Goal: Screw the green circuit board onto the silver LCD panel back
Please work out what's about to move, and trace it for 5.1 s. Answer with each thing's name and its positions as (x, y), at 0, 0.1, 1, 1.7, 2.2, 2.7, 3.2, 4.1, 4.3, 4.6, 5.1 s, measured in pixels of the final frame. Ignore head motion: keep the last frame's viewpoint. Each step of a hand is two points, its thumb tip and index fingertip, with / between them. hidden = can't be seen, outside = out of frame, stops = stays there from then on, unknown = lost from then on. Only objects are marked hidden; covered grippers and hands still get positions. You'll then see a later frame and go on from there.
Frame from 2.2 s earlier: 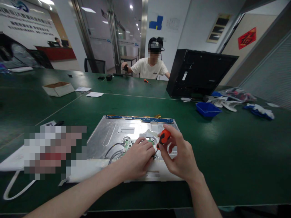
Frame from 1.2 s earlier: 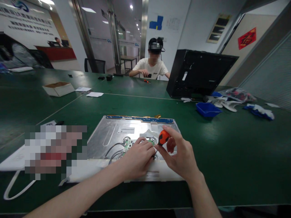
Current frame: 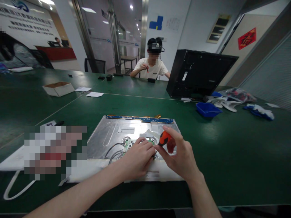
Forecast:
orange and black screwdriver: (162, 141) (162, 141) (163, 139) (162, 139) (163, 141) (163, 141) (164, 144) (165, 142) (160, 148) (162, 143) (163, 142)
right hand: (159, 145)/(162, 129) (159, 147)/(162, 128) (162, 146)/(163, 126) (162, 146)/(163, 125) (159, 144)/(163, 130) (165, 144)/(164, 128) (164, 144)/(164, 133) (165, 145)/(166, 131) (156, 150)/(159, 138) (161, 144)/(161, 134) (161, 146)/(163, 132)

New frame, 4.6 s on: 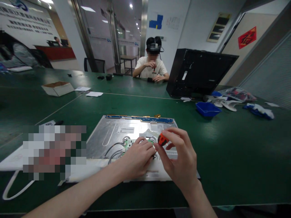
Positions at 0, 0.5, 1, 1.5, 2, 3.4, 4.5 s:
right hand: (160, 144)/(160, 134) (160, 146)/(162, 132) (162, 145)/(160, 131) (159, 148)/(163, 135) (161, 145)/(164, 132) (166, 143)/(162, 133) (161, 145)/(163, 133)

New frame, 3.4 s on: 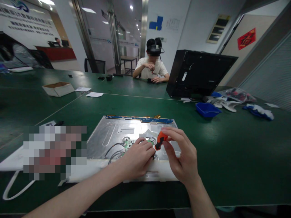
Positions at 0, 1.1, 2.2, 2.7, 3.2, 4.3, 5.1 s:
right hand: (166, 144)/(162, 133) (161, 146)/(163, 134) (160, 147)/(161, 135) (163, 145)/(164, 130) (162, 145)/(162, 133) (163, 143)/(161, 129) (163, 144)/(167, 130)

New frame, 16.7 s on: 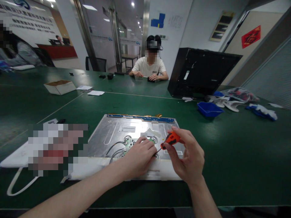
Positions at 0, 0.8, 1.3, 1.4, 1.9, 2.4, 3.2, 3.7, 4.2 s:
orange and black screwdriver: (168, 142) (194, 144) (195, 149) (193, 153) (191, 181) (218, 189) (194, 139) (212, 135) hidden
silver LCD panel with green circuit board: (138, 144) (138, 144) (138, 144) (138, 144) (134, 147) (142, 149) (178, 143) (191, 142) (200, 139)
left hand: (154, 156)/(157, 155) (161, 167)/(159, 149) (130, 137)/(131, 130) (120, 139)/(122, 130) (110, 154)/(112, 137) (121, 155)/(120, 137) (164, 153)/(155, 135) (180, 152)/(168, 135) (192, 148)/(177, 133)
right hand: (168, 144)/(172, 128) (191, 143)/(219, 129) (196, 135)/(194, 124) (195, 136)/(191, 127) (178, 150)/(171, 148) (211, 160)/(196, 151) (187, 135)/(192, 142) (203, 137)/(203, 139) (217, 143)/(217, 144)

